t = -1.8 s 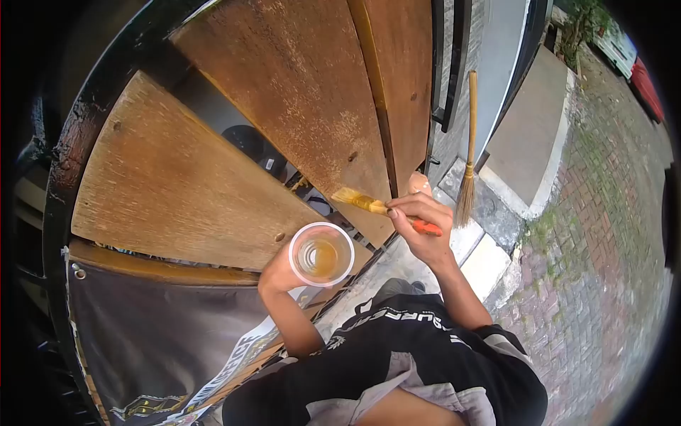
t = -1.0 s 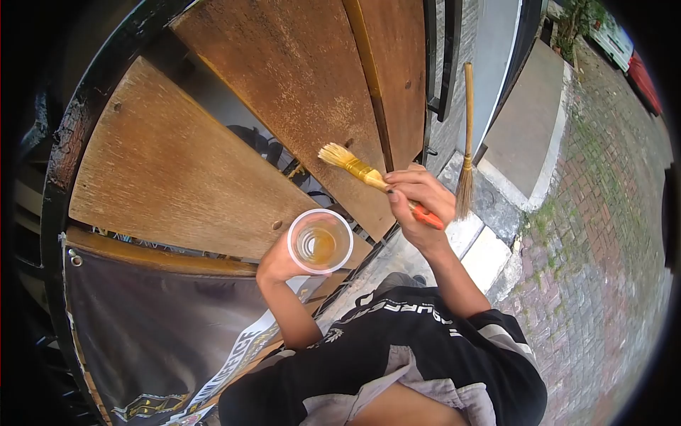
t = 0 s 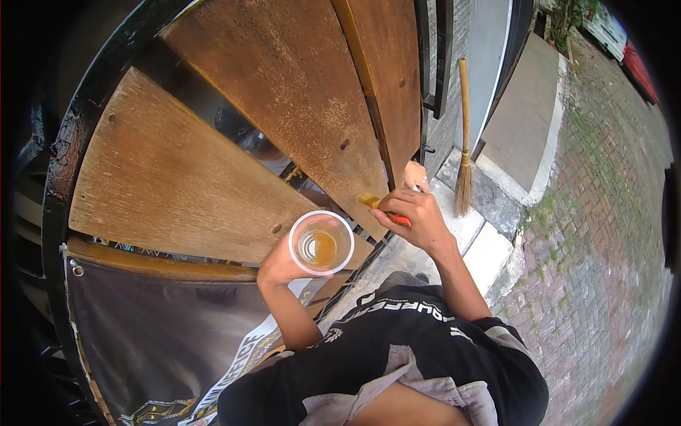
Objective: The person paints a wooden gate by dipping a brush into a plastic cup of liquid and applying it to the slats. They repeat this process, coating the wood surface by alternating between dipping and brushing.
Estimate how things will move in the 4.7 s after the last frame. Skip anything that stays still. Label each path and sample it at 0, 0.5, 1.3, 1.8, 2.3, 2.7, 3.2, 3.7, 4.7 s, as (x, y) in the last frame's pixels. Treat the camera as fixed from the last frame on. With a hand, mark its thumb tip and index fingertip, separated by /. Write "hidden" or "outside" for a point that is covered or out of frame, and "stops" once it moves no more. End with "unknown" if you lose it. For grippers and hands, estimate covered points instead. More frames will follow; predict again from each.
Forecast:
paintbrush with orange-tipped handle: (383, 210) (366, 199) (363, 202) (383, 226) (361, 177) (362, 208) (376, 215) (374, 141) (431, 144)
right hand: (380, 213)/(385, 211) (359, 214)/(364, 204) (364, 223)/(368, 214) (379, 236)/(381, 230) (356, 212)/(364, 194) (362, 228)/(365, 218) (371, 223)/(374, 218) (373, 164)/(379, 154) (469, 153)/(448, 146)

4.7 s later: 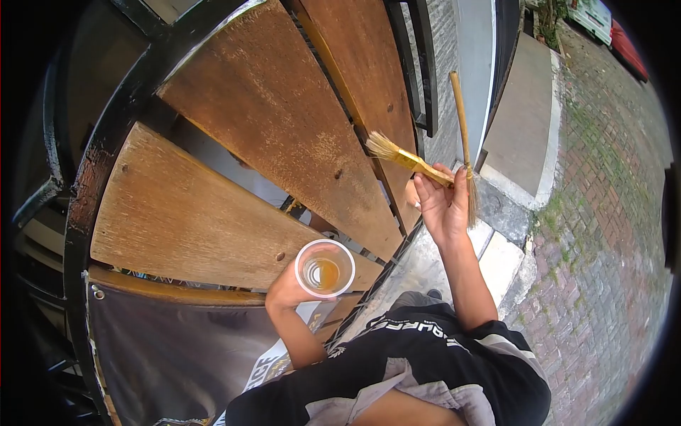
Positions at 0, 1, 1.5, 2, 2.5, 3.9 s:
paintbrush with orange-tipped handle: (419, 166) (371, 153) (385, 161) (406, 167) (355, 208) (378, 209)
right hand: (456, 171)/(436, 166) (388, 156)/(384, 147) (396, 164)/(394, 155) (416, 178)/(419, 167) (360, 227)/(361, 217) (382, 221)/(382, 214)

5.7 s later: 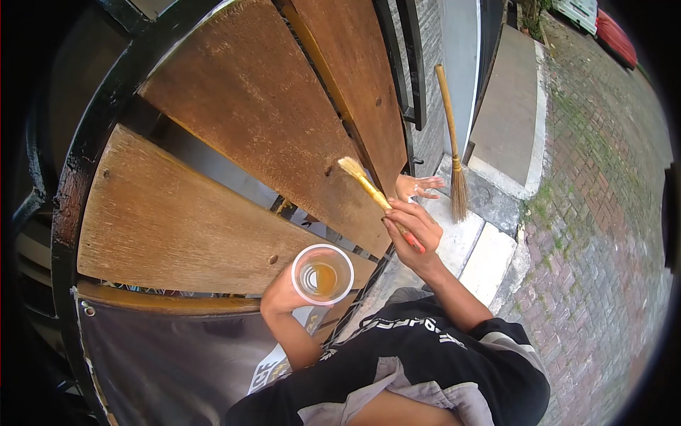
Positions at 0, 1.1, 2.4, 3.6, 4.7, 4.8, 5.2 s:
paintbrush with orange-tipped handle: (382, 202) (382, 226) (332, 96) (315, 108) (326, 164) (329, 192) (291, 174)
right hand: (384, 219)/(390, 211) (387, 234)/(387, 229) (348, 117)/(350, 102) (331, 113)/(331, 106) (336, 174)/(336, 165) (335, 196)/(332, 194) (289, 182)/(284, 172)

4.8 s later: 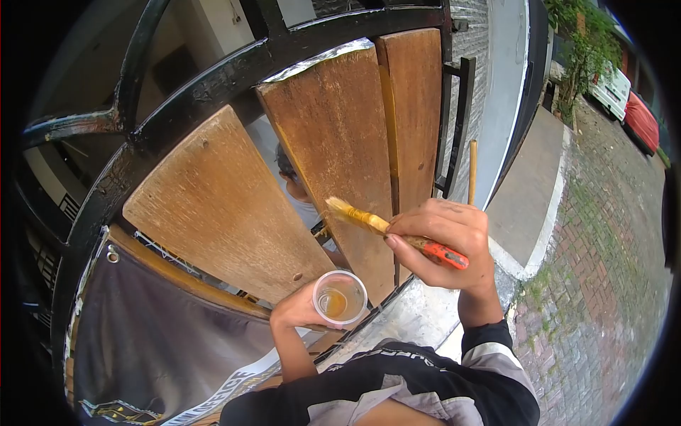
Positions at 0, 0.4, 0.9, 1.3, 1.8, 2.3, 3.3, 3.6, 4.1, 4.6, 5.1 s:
clear plastic cup: (339, 297) (339, 298) (338, 299) (339, 301) (339, 304) (339, 305) (338, 309) (342, 312) stops
paintbrush with orange-tipped handle: (394, 231) (365, 209) (355, 194) (357, 244) (373, 274) (395, 273) (435, 293) (378, 327) (363, 323) (362, 327) (365, 320)
right hand: (396, 235)/(396, 233) (360, 215)/(362, 207) (367, 221)/(370, 214) (362, 260)/(365, 252) (378, 285)/(379, 281) (397, 279)/(399, 276) (453, 294)/(451, 294) (382, 337)/(385, 328) (376, 342)/(364, 334) (374, 346)/(365, 339) (370, 328)/(364, 321)

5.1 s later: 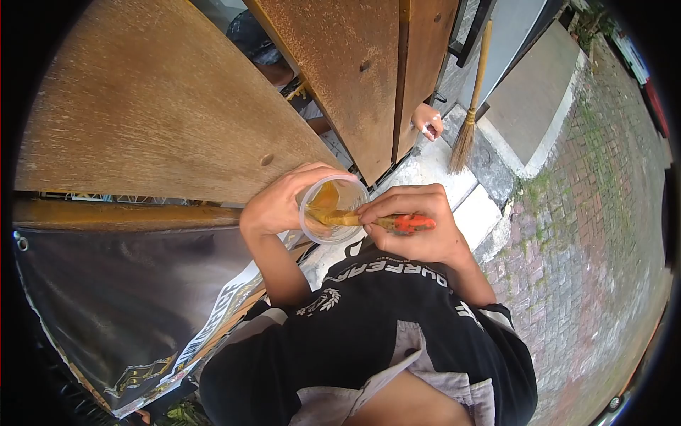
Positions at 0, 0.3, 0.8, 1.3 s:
clear plastic cup: (333, 210) (333, 198) (332, 190) (331, 191)
paintbrush with orange-tipped handle: (367, 219) (379, 198) (449, 134) (440, 116)
left hand: (330, 237)/(354, 181) (332, 236)/(346, 169) stops
right hand: (375, 231)/(366, 221) (387, 202)/(381, 192) (472, 148)/(465, 137) (442, 133)/(449, 123)

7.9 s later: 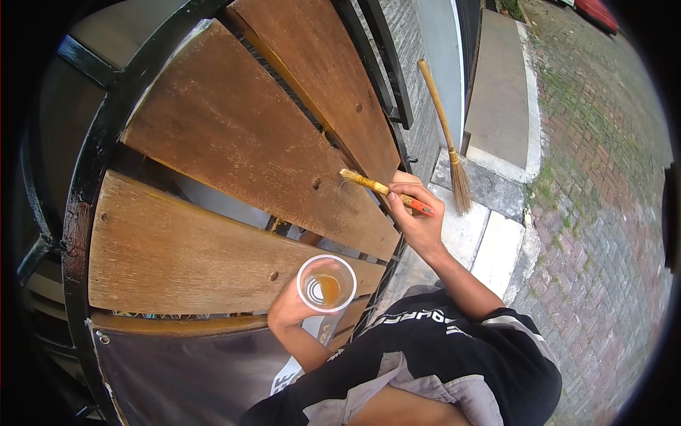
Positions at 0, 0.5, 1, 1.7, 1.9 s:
paintbrush with orange-tipped handle: (385, 191) (386, 191) (384, 189) (376, 202) (382, 210)
right hand: (391, 197)/(391, 191) (391, 195)/(392, 190) (392, 196)/(392, 191) (383, 210)/(382, 204) (386, 215)/(387, 209)

